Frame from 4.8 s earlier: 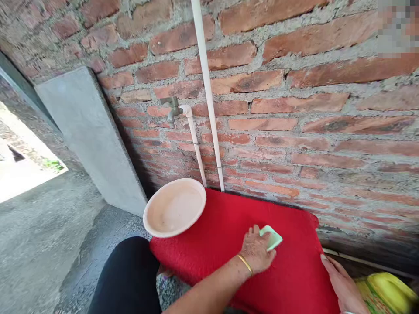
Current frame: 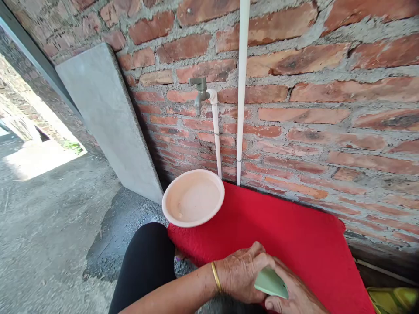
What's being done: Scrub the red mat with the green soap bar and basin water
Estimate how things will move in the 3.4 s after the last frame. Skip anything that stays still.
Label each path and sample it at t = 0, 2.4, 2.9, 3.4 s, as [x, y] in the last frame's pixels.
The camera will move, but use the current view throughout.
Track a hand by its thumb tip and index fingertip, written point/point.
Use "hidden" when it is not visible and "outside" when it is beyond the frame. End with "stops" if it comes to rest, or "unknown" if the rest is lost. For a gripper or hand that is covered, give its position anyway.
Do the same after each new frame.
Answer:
pale green scrub brush: [271, 282] [369, 310] [305, 282] outside
right hand: [265, 301]/[253, 265] [347, 299]/[365, 298] [298, 290]/[305, 277] outside

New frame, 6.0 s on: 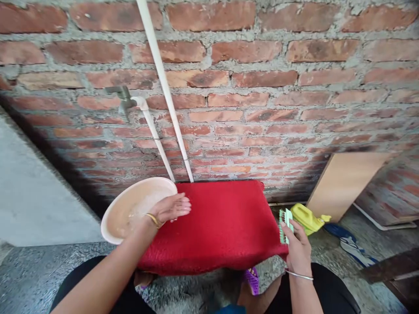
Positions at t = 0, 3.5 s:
pale green scrub brush: [286, 226] [264, 214]
left hand: [185, 194]/[185, 201] [155, 219]/[151, 209]
right hand: [282, 222]/[287, 219] [259, 218]/[264, 212]

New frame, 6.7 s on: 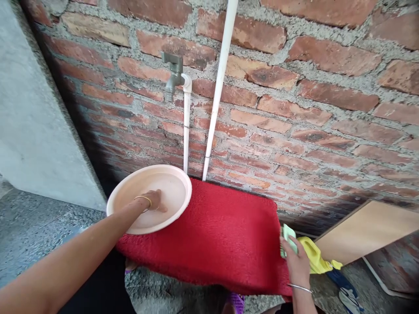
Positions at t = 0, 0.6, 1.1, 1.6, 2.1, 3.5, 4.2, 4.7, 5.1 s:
pale green scrub brush: [288, 241] [222, 215] [267, 225] [221, 211] [290, 235] [231, 242] [208, 244] [195, 243] [273, 260]
right hand: [282, 236]/[286, 236] [218, 223]/[220, 214] [260, 228]/[266, 223] [218, 220]/[219, 210] [283, 230]/[289, 233] [224, 251]/[229, 241] [204, 255]/[208, 244] [191, 255]/[194, 244] [265, 264]/[273, 258]

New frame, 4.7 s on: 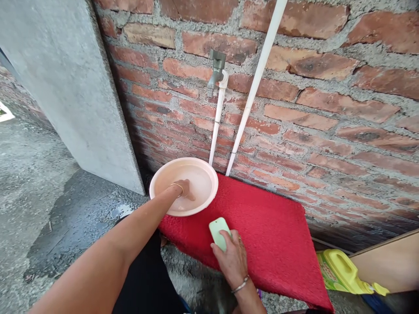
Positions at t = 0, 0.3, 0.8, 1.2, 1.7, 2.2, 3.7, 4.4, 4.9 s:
pale green scrub brush: [221, 234] [301, 266] [234, 257] [293, 277] [236, 245] hidden [314, 251] [268, 224] [256, 222]
right hand: [216, 243]/[219, 234] [293, 268]/[301, 265] [233, 269]/[236, 256] [280, 279]/[286, 273] [235, 255]/[236, 245] unknown

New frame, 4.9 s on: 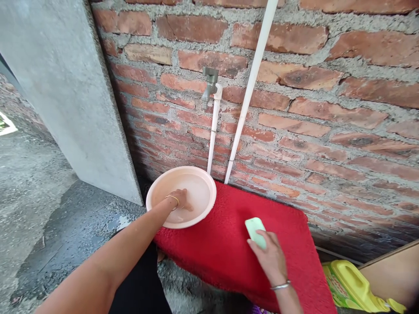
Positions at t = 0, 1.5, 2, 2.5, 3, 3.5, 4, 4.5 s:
pale green scrub brush: [256, 232] [232, 219] [314, 247] [220, 229] [279, 234] [265, 235] [234, 224] [298, 240]
right hand: [253, 240]/[256, 233] [232, 229]/[232, 221] [302, 241]/[311, 246] [221, 240]/[221, 231] [272, 235]/[277, 233] [259, 241]/[263, 236] [231, 232]/[232, 225] [289, 238]/[296, 238]

